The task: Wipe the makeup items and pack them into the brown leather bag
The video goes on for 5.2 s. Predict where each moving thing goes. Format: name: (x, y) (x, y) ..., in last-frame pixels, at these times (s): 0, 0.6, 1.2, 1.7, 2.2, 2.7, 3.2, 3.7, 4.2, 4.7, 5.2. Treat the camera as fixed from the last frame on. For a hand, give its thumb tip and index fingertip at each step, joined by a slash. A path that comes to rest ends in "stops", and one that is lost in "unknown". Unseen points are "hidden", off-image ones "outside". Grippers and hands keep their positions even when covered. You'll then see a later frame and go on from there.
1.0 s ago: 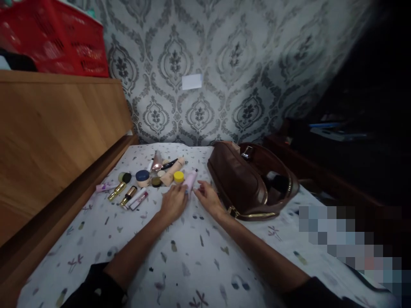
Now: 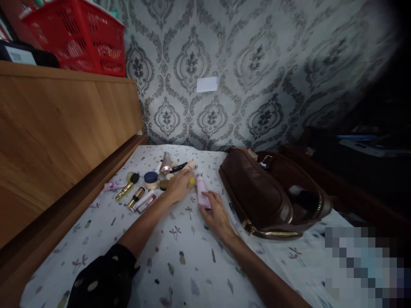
blue wiping cloth: hidden hidden hidden (196, 201) (178, 192) (183, 199) (179, 190) (188, 196) (183, 193) (193, 202) (187, 197)
black tube with silver cap: (179, 167) (183, 165) (190, 173) (198, 185) (188, 194) (201, 191) (201, 191) (200, 199) (201, 196) (209, 193) (198, 204)
plain pale pink tube: (202, 192) (204, 190) (209, 184) (206, 188) stops
left hand: (188, 180)/(194, 173) (181, 167)/(180, 167) unknown
right hand: (202, 205)/(201, 193) (203, 208)/(201, 192) (203, 202)/(205, 189) (205, 204)/(202, 192) (198, 209)/(195, 199) (213, 191)/(209, 193) (215, 191)/(211, 192) (213, 199)/(205, 197) (221, 190)/(215, 192) (206, 196)/(201, 190) (192, 211)/(199, 213)

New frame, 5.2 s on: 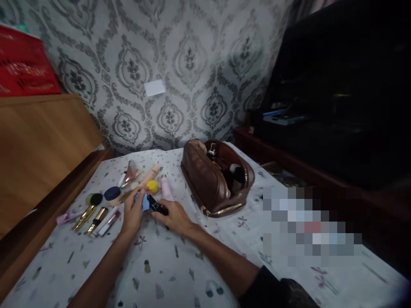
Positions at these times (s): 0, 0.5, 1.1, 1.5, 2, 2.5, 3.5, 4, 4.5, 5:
blue wiping cloth: (145, 203) (148, 205) (159, 213) (159, 215) (161, 217) (161, 216) (162, 218) (158, 211) hidden hidden
black tube with silver cap: (158, 206) (165, 213) (183, 174) (221, 140) hidden hidden hidden hidden hidden hidden
left hand: (145, 188)/(149, 187) (148, 190)/(152, 186) (163, 199)/(167, 200) (166, 202)/(168, 209) (166, 204)/(168, 212) (167, 204)/(168, 212) (167, 204)/(168, 212) (161, 199)/(164, 203) (136, 192)/(140, 189) (107, 192)/(112, 187)
right hand: (152, 215)/(160, 214) (155, 205)/(158, 198) (182, 161)/(185, 149) (216, 134)/(215, 123) (214, 144)/(215, 135) (214, 146)/(216, 138) (215, 143)/(215, 146) (165, 204)/(164, 206) (167, 208)/(163, 209) (167, 208)/(163, 210)

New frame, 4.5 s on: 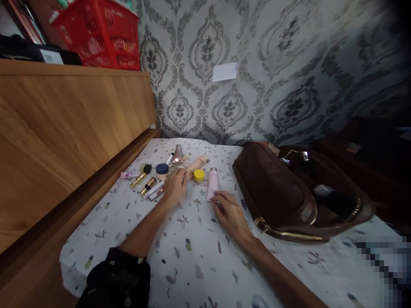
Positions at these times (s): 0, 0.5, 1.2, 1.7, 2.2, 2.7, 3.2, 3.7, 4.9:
blue wiping cloth: hidden hidden hidden (151, 191) (165, 190) (185, 189) (188, 189) (207, 201) (203, 201)
slim white cosmetic stick: (153, 190) hidden hidden hidden hidden (195, 186) (204, 198) (225, 190) (233, 192)
left hand: (185, 176)/(188, 174) (159, 167)/(163, 163) unknown
right hand: (215, 203)/(209, 202) (215, 203)/(210, 202) (215, 203)/(209, 203) (215, 203)/(209, 202) (216, 203)/(209, 202) (211, 204)/(207, 202) (208, 210)/(204, 197) (216, 199)/(216, 190) (234, 191)/(232, 192)

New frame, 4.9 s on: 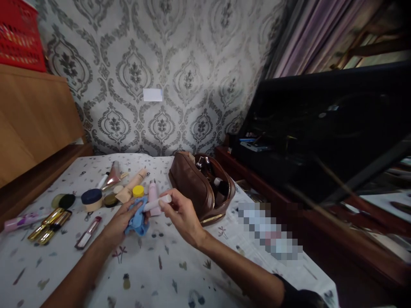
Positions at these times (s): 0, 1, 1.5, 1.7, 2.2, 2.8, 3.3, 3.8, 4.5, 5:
blue wiping cloth: (137, 220) (147, 228) (152, 235) (152, 234) (152, 233) (153, 237) (154, 238) (154, 237) (158, 231) (153, 230)
slim white cosmetic stick: (156, 203) (164, 205) (170, 212) (182, 193) (217, 165) (213, 170) stops
brown leather bag: (202, 186) (202, 186) (202, 186) (202, 186) (202, 186) (202, 186) (202, 186) (202, 186) (215, 183) (215, 184)
left hand: (147, 202)/(147, 208) (159, 214)/(158, 214) (163, 223)/(162, 223) (163, 222)/(165, 214) (162, 220)/(163, 219) (164, 225)/(166, 223) (165, 227)/(167, 225) (167, 225)/(166, 225) (169, 220)/(165, 222) unknown
right hand: (160, 201)/(161, 202) (160, 204)/(165, 206) (166, 215)/(169, 212) (186, 189)/(187, 182) (214, 160)/(214, 157) (208, 161)/(206, 162) (211, 161)/(209, 154) (203, 197)/(201, 183) (196, 223)/(190, 212) (220, 225)/(213, 213)

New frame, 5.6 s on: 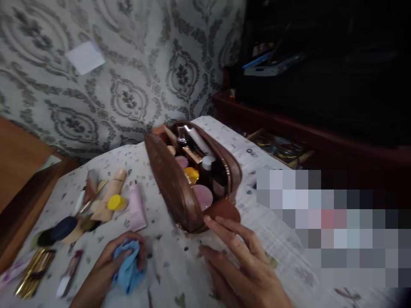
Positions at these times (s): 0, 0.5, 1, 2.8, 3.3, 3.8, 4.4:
blue wiping cloth: (128, 266) (126, 267) hidden hidden (81, 278) (94, 264) (113, 252)
pink and purple patterned tube: outside outside outside hidden (100, 302) (106, 288) (126, 264)
left hand: (133, 246)/(140, 242) (127, 259)/(141, 244) (70, 235)/(81, 218) unknown
right hand: (214, 255)/(202, 253) (176, 285)/(166, 278) (129, 256)/(123, 247) (129, 265)/(122, 257) outside/(105, 271) outside/(112, 259) (117, 240)/(127, 232)

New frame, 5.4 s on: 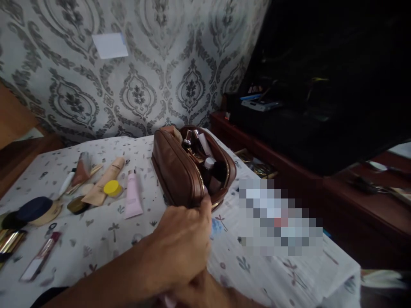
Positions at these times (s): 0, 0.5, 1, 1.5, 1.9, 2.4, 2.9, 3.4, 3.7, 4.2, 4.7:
blue wiping cloth: (217, 227) (201, 230) (191, 204) (186, 215) (136, 253) (104, 241) (100, 236) (90, 262) (99, 254) (101, 251) (92, 255)
pink and purple patterned tube: hidden hidden hidden (246, 227) (153, 253) (117, 245) (115, 262) (122, 272) (132, 255) (132, 244) (121, 263)
left hand: (198, 237)/(210, 202) (195, 235)/(215, 211) (179, 209)/(203, 190) (183, 218)/(198, 190) (136, 251)/(143, 245) (112, 235)/(119, 224) (109, 230)/(114, 227) (95, 250)/(119, 235) (104, 248)/(118, 237) (108, 243)/(117, 235) (99, 247)/(112, 236)

